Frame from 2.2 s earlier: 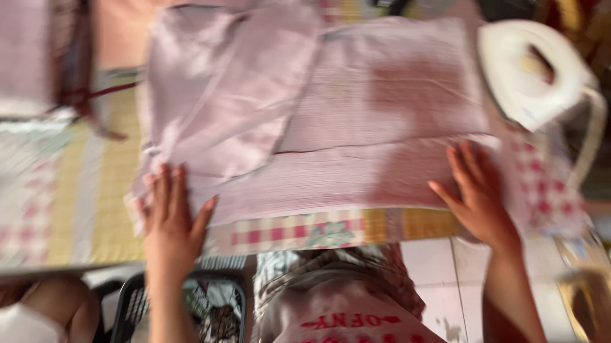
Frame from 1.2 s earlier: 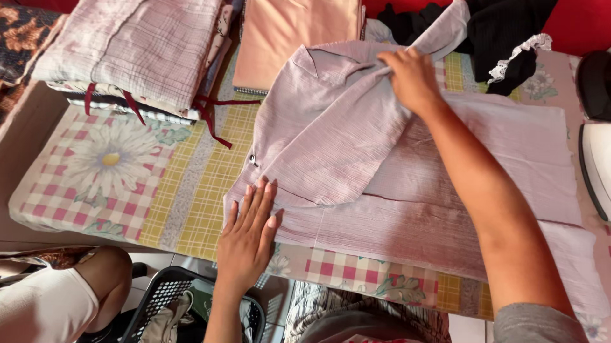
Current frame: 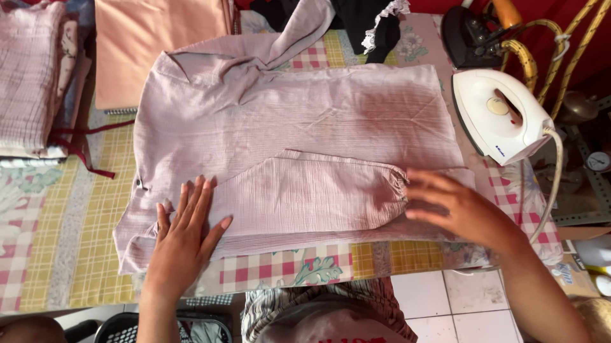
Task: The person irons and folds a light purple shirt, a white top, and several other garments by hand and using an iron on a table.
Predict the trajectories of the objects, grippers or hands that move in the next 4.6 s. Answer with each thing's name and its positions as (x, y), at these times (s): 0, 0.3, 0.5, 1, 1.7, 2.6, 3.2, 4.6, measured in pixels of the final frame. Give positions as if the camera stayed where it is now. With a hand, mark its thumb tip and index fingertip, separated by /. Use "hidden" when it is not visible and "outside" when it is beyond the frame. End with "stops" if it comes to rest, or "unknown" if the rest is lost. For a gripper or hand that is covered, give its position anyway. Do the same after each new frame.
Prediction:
light purple shirt: (291, 157) (297, 157) (305, 160) (304, 161) (315, 166) (316, 174) (319, 171) (309, 166)
left hand: (229, 222)/(210, 180) (259, 210)/(242, 166) (254, 197)/(241, 146) (167, 100)/(144, 84) (134, 134)/(145, 121) (153, 120)/(153, 112) (152, 155)/(154, 123) (149, 124)/(148, 113)
right hand: (415, 219)/(405, 196) (369, 206)/(362, 169) (385, 179)/(375, 148) (394, 89)/(398, 68) (432, 109)/(423, 100) (458, 128)/(455, 110) (298, 78)/(286, 65) (347, 105)/(347, 94)

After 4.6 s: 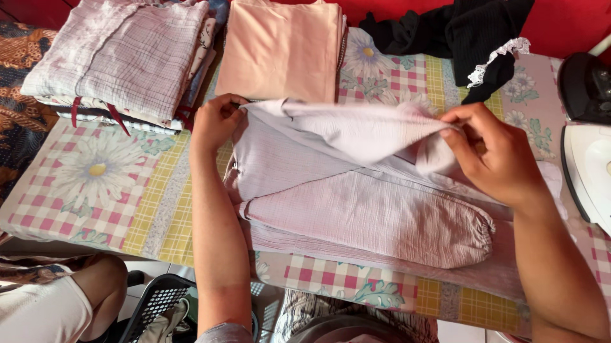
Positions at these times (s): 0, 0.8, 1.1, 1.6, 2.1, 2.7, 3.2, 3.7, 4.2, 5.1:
light purple shirt: (382, 186) (388, 196) (385, 194) (382, 190) (388, 196) (374, 196) (386, 194) (387, 193) (382, 191) (371, 197)
left hand: (242, 114)/(244, 104) (236, 116)/(250, 108) (258, 110)/(264, 96) (354, 174)/(382, 142) (311, 146)/(318, 124) (248, 112)/(237, 112) (251, 134)/(277, 121) (265, 140)/(278, 111) (267, 131)/(275, 112) (291, 185)/(295, 125)
right hand: (441, 137)/(443, 127) (365, 258)/(354, 250) (417, 233)/(405, 222) (554, 205)/(553, 193) (526, 206)/(531, 179) (435, 195)/(442, 149) (374, 252)/(372, 233) outside/(469, 295) (514, 243)/(526, 224) (447, 206)/(452, 178)

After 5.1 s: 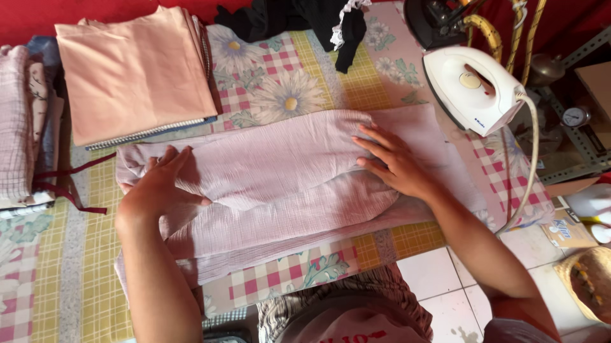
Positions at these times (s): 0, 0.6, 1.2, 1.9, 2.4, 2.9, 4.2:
light purple shirt: (291, 186) (292, 186) (292, 180) (293, 181) (283, 197) (288, 196) (288, 165)
white electric iron: (471, 88) (471, 88) (471, 88) (424, 71) (326, 157) (274, 142) (241, 224)
left hand: (210, 209)/(188, 147) (236, 207)/(263, 170) (249, 180)/(219, 141) (273, 143)/(256, 114) (225, 166)/(195, 149) (208, 168)/(185, 150) (149, 227)/(142, 207)
right hand: (359, 164)/(353, 137) (385, 144)/(384, 135) (432, 125)/(440, 97) (431, 59)/(443, 29) (312, 155)/(309, 125) (256, 136)/(257, 105) (240, 232)/(213, 206)

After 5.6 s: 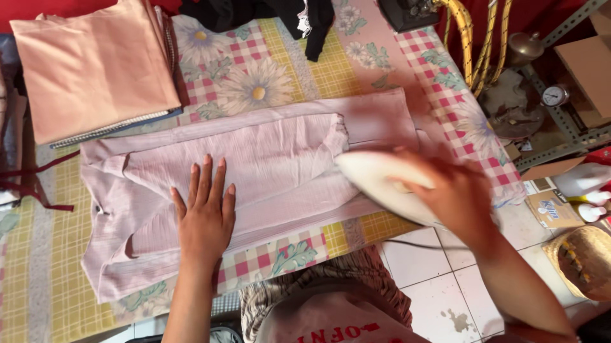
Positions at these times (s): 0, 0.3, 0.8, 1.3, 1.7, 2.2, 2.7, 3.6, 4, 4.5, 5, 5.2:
light purple shirt: (263, 186) (263, 182) (259, 178) (247, 182) (222, 193) (182, 208) (184, 201) (187, 201) (172, 207) (189, 195) (169, 207) (170, 207)
white electric iron: (396, 186) (423, 134) (428, 85) stops
left hand: (231, 192)/(221, 162) (231, 192)/(220, 161) (231, 189)/(219, 160) (339, 174)/(328, 142) (287, 159)/(288, 135) (98, 227)/(125, 202) (158, 207)/(127, 192) (186, 233)/(159, 204) (240, 238)/(228, 206) (205, 162)/(201, 145) (200, 171)/(195, 148) (153, 185)/(170, 162)
right hand: (397, 186)/(392, 159) (422, 118)/(440, 92) (412, 114)/(426, 99) (364, 135)/(374, 123) (311, 108)/(310, 99) (182, 189)/(166, 156) (145, 161)/(138, 136) (146, 178)/(151, 148) (231, 117)/(230, 110) (252, 125)/(248, 114) (221, 134)/(216, 128) (199, 136)/(195, 132)

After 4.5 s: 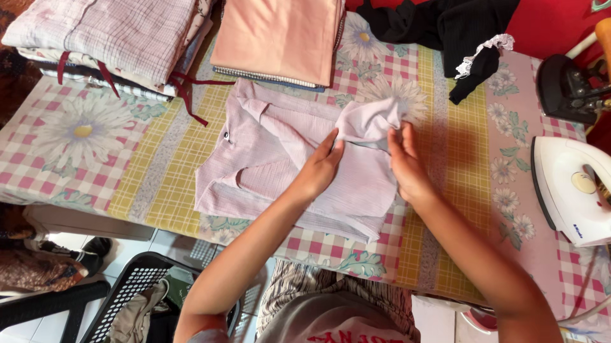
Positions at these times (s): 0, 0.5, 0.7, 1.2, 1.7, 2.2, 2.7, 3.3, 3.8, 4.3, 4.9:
light purple shirt: (305, 162) (295, 161) (296, 162) (291, 164) (294, 169) (301, 167) (302, 170) (297, 170) (299, 167) (301, 165) (311, 127)
left hand: (342, 143)/(340, 129) (351, 148)/(343, 128) (309, 138)/(318, 128) (226, 171)/(200, 144) (278, 162)/(285, 119) (277, 98)/(264, 90) (304, 169)/(286, 135) (285, 156)/(277, 133) (288, 156)/(280, 133) (286, 153)/(275, 129) (286, 119)/(289, 98)
right hand: (392, 135)/(390, 125) (372, 128)/(368, 121) (352, 120)/(349, 115) (298, 131)/(281, 113) (356, 187)/(349, 153) (354, 185)/(349, 155) (353, 190)/(352, 154) (354, 188)/(353, 155) (354, 191)/(353, 157) (376, 134)/(369, 126) (365, 138)/(370, 115)

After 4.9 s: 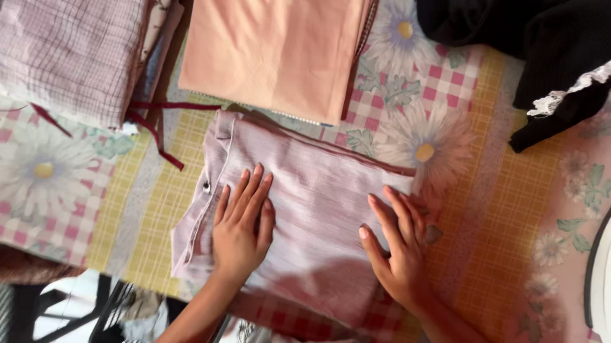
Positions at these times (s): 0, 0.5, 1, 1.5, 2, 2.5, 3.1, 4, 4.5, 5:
light purple shirt: (296, 219) (306, 234) (317, 243) (403, 266) (426, 281) (433, 287) (442, 258) (444, 262) (444, 262) (431, 270)
white electric iron: (601, 272) (601, 272) (601, 272) (601, 272) (576, 280) (440, 230) (461, 298) (412, 310) (577, 342) outside
left hand: (266, 204)/(268, 176) (276, 225)/(275, 196) (297, 231)/(294, 207) (372, 264)/(371, 229) (372, 271)/(359, 233) (354, 267)/(366, 236) (354, 243)/(350, 212) (323, 248)/(310, 218) (318, 254)/(309, 221) (409, 308)/(414, 270)
right hand: (362, 230)/(370, 199) (389, 226)/(405, 206) (391, 242)/(399, 233) outside (592, 281)/(604, 261) (421, 221)/(430, 187) (448, 299)/(454, 261) (390, 332)/(398, 289) (566, 333)/(604, 338) (495, 286)/(513, 276)

